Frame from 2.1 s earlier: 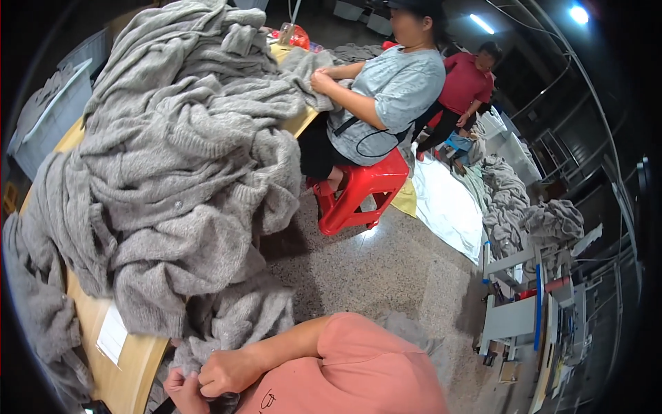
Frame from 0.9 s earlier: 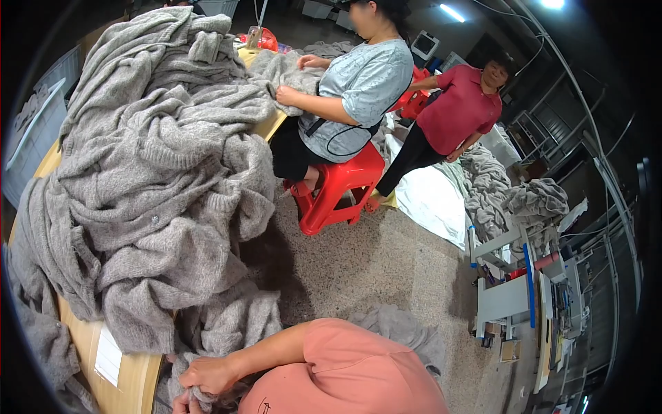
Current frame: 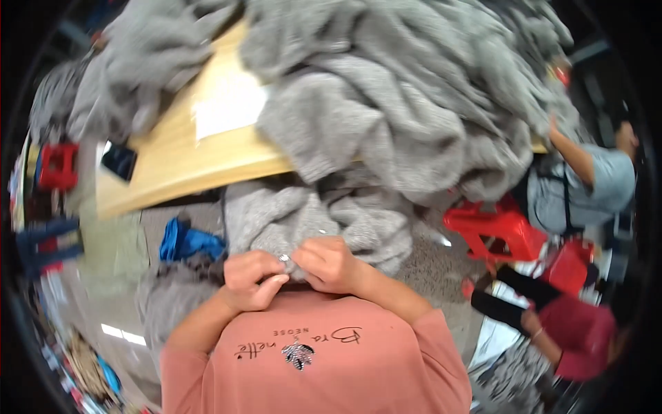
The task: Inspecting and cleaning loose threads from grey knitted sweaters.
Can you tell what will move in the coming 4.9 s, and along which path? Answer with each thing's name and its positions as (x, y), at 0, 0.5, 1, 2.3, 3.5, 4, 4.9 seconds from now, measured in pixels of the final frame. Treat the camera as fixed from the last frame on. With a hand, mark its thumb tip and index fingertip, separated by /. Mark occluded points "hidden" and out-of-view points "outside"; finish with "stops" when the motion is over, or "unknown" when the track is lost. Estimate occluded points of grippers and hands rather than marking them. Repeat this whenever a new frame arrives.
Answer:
grey knitted cardigan: (310, 228) (283, 242) (124, 364) hidden hidden hidden hidden
grey knitted cardigan: (352, 119) (352, 119) (352, 119) (315, 149) (265, 205) (250, 193) (251, 211)
left hand: (270, 261)/(268, 261) (262, 235)/(257, 218) unknown
right hand: (304, 263)/(303, 258) (308, 282)/(297, 271) (283, 256)/(278, 254) (292, 249)/(296, 241) (286, 274)/(279, 258) (388, 226)/(393, 217) (413, 184)/(428, 182)

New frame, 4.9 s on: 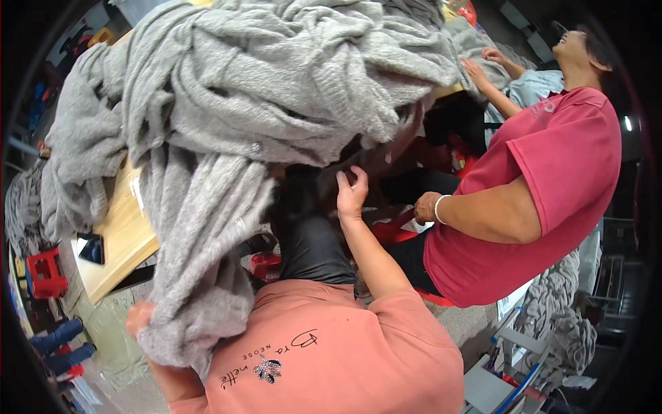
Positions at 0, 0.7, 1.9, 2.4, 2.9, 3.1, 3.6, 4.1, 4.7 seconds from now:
grey knitted cardigan: (202, 248) (181, 196) (233, 283) (225, 266) (142, 249) (134, 255) (155, 295) (202, 249) (196, 287)
left hand: (163, 308)/(158, 308) (109, 180)/(105, 170) (188, 347)/(189, 347) (188, 255)/(171, 250) (113, 345)/(101, 333) (119, 361)/(106, 348) (60, 332)/(48, 302) (196, 296)/(205, 282) (157, 236)/(161, 218)
right hand: (338, 173)/(352, 166) (354, 180)/(356, 167) (295, 297)/(291, 285) (253, 217)/(236, 190) (245, 114)/(257, 100) (261, 135)/(243, 109) (211, 199)/(202, 194) (208, 150)/(203, 112) (250, 308)/(197, 269)

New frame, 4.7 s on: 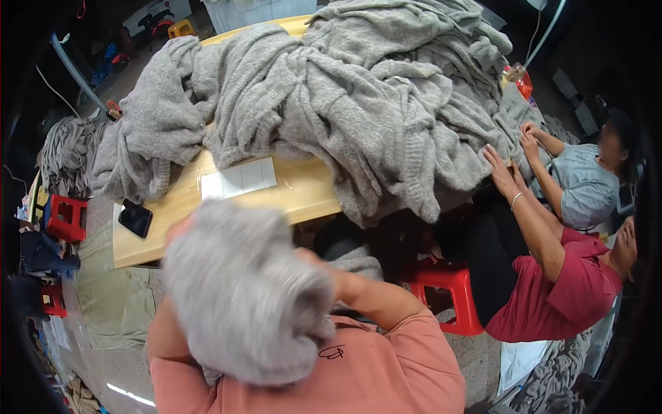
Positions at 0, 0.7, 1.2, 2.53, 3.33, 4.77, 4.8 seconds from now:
grey knitted cardigan: (253, 290) (284, 280) (286, 279) (346, 263) (345, 265) (295, 266) (294, 267)
left hand: (233, 235)/(239, 221) (193, 286)/(198, 277) (195, 286)/(195, 277) (264, 282)/(267, 280) (261, 258)/(266, 254) (269, 275)/(277, 265) (269, 274)/(277, 264)
right hand: (291, 322)/(254, 275) (346, 250)/(357, 229) (323, 300)/(333, 299) (277, 290)/(283, 284) (280, 290)/(286, 288) (295, 268)/(292, 264) (295, 265)/(291, 262)

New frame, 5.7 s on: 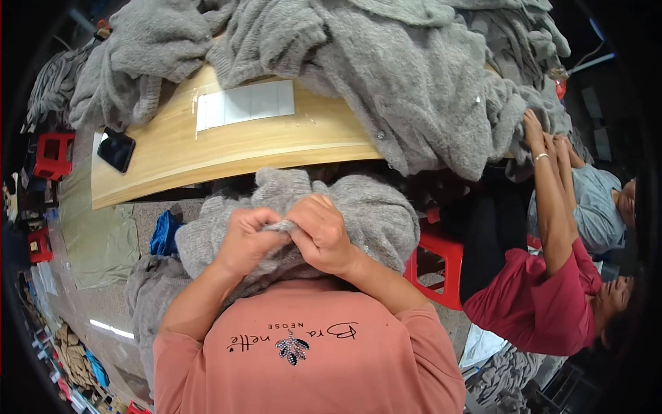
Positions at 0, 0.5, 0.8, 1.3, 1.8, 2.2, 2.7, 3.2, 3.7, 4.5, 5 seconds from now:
left hand: (286, 235)/(288, 234) (258, 206)/(255, 201) (270, 209)/(268, 209) (305, 239)/(304, 240) (303, 244)/(307, 239) (298, 230)/(302, 226) (297, 230)/(297, 222) (289, 227)/(290, 224) (290, 226)/(290, 223) (271, 229)/(271, 225) (284, 242)/(283, 235)
right hand: (294, 227)/(290, 216) (333, 230)/(338, 214) (357, 238)/(355, 230) (313, 261)/(310, 253) (318, 247)/(314, 247) (318, 240)/(312, 238) (311, 235)/(308, 230) (318, 231)/(306, 220) (315, 227)/(312, 222) (343, 210)/(342, 197) (292, 236)/(288, 233)

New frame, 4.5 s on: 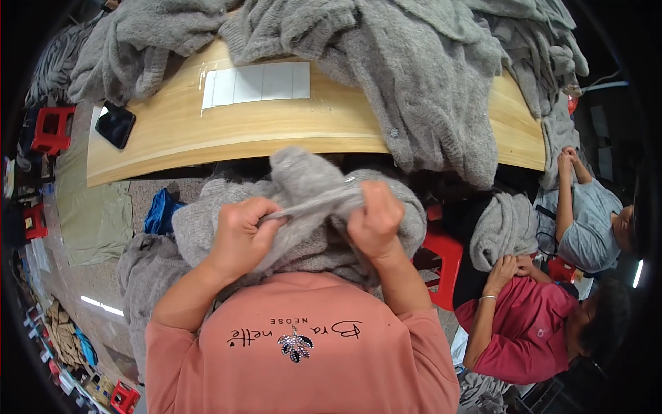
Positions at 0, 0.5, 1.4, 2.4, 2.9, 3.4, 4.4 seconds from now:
grey knitted cardigan: (302, 212) (297, 208) (351, 214) (306, 219) (302, 208) stops
left hand: (278, 220)/(278, 216) (291, 235)/(291, 228) (289, 234)/(290, 230) (291, 211)/(296, 200) (298, 230)/(302, 229) (295, 229)/(293, 224) (291, 219)/(291, 219)
right hand: (356, 206)/(357, 193) (300, 229)/(298, 226) (299, 229)/(306, 224) (397, 228)/(392, 211) (311, 247)/(311, 239) (322, 225)/(308, 214) (316, 224)/(308, 213)

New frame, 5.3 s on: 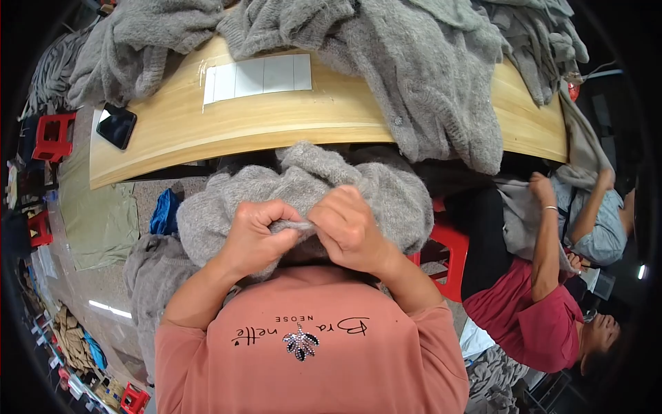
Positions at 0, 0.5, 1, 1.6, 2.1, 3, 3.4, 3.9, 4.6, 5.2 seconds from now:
grey knitted cardigan: (305, 202) (305, 201) (307, 201) (318, 208) (324, 210) (379, 213) (381, 211) (382, 208) (318, 199) (314, 197)
left hand: (296, 231)/(297, 226) (302, 221)/(301, 221) (323, 236)/(323, 235) (280, 193)/(287, 187) (235, 173)/(246, 156) (299, 223)/(305, 217) (295, 219)/(301, 214) (296, 219)/(297, 211) (309, 227)/(316, 224) (307, 228)/(315, 226)
right hand: (323, 225)/(314, 214) (317, 222)/(317, 218) (315, 217)/(317, 217) (377, 231)/(384, 210) (349, 240)/(361, 207) (326, 253)/(339, 255) (317, 248)/(329, 244) (324, 235)/(331, 231) (341, 230)/(330, 218) (333, 232)/(335, 224)

